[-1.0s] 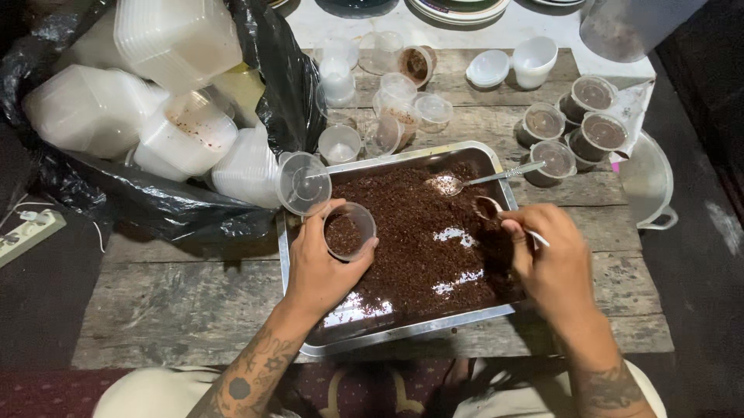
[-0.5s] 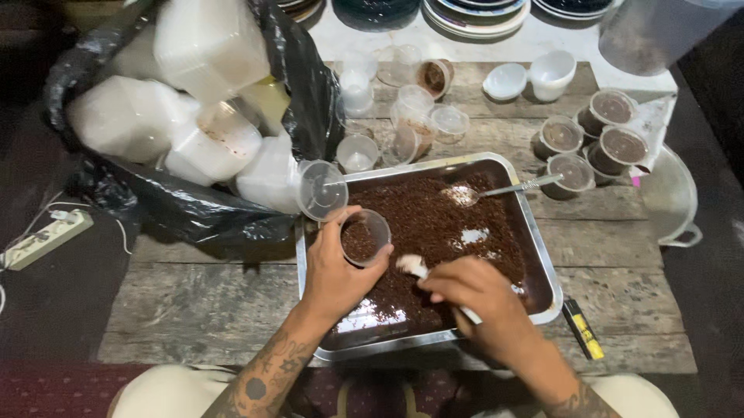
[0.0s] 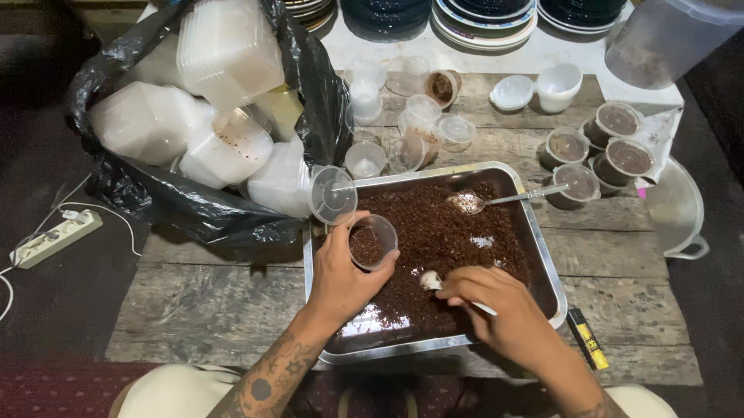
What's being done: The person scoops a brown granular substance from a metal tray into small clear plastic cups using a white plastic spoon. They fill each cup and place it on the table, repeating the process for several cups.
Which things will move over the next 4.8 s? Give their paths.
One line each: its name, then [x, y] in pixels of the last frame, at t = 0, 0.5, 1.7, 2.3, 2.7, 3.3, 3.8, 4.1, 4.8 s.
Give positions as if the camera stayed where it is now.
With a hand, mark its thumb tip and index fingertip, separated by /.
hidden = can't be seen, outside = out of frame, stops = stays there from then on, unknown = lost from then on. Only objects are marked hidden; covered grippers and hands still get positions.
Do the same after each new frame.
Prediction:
small clear plastic cup with hinged lid: [371, 242] [372, 243] [385, 249] [398, 265] [401, 274] [401, 277] [405, 273] [403, 279] [401, 273]
white plastic spoon: [451, 291] [439, 285] [480, 252] [454, 280] [437, 288] [438, 284] stops
left hand: [394, 254]/[367, 215] [396, 254]/[367, 213] [410, 274]/[381, 218] [419, 293]/[401, 238] [413, 297]/[408, 246] [417, 295]/[408, 249] [419, 292]/[410, 239] [417, 294]/[410, 264] [408, 290]/[404, 232]
right hand: [455, 298]/[441, 297] [440, 289]/[429, 288] [497, 249]/[479, 250] [471, 295]/[455, 282] [448, 294]/[429, 287] [450, 291]/[432, 282] stops

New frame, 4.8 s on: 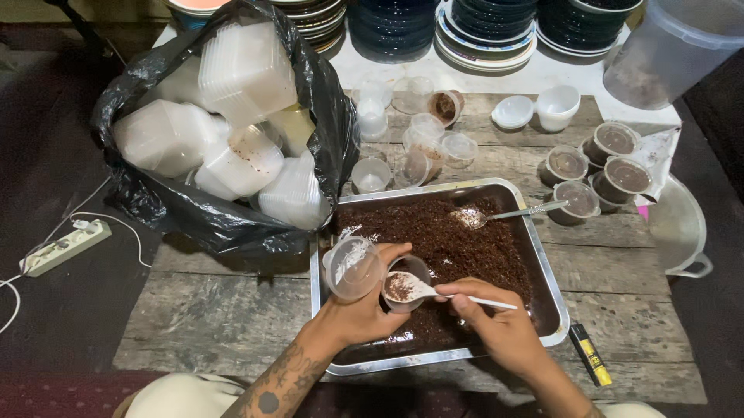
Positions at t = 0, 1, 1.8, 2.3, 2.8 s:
left hand: [412, 302]/[409, 245] [422, 303]/[412, 258] [417, 305]/[416, 248] [410, 307]/[407, 245] [423, 311]/[410, 263]

